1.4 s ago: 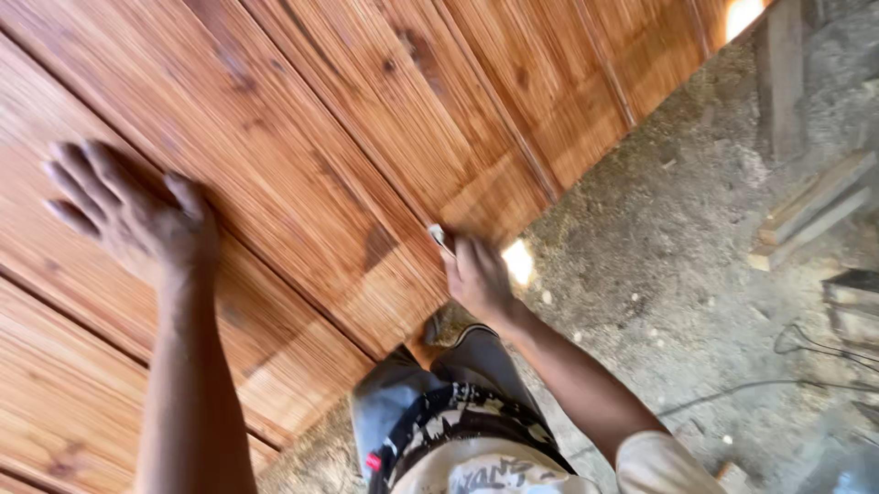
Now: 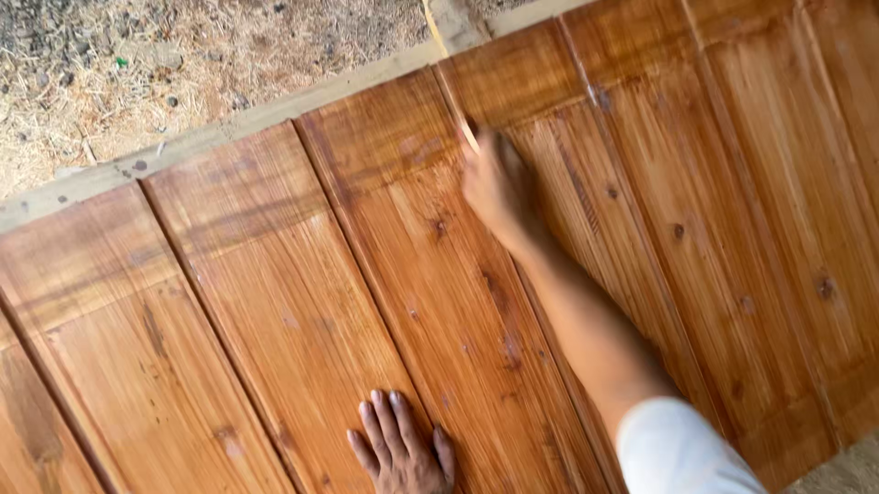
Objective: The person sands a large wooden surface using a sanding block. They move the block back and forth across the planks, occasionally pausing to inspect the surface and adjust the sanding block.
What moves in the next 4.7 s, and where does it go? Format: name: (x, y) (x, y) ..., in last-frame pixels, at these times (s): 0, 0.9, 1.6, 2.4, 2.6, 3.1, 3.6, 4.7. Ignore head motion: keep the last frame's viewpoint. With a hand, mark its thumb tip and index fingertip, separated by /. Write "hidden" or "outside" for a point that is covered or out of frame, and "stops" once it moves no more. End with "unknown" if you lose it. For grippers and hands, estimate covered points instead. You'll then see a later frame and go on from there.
thin sanding block with sandpaper: (470, 136) (475, 145) (548, 336) outside outside outside (447, 66) (589, 448)
left hand: (438, 425)/(392, 396) (449, 442)/(399, 407) (426, 416)/(392, 384) (441, 386)/(402, 369) (439, 394)/(408, 368) (436, 398)/(397, 367) (433, 434)/(390, 403) (426, 425)/(382, 388)
right hand: (459, 138)/(469, 118) (475, 181)/(479, 180) (560, 367)/(550, 359) outside outside outside (447, 102)/(455, 96) (594, 470)/(606, 469)

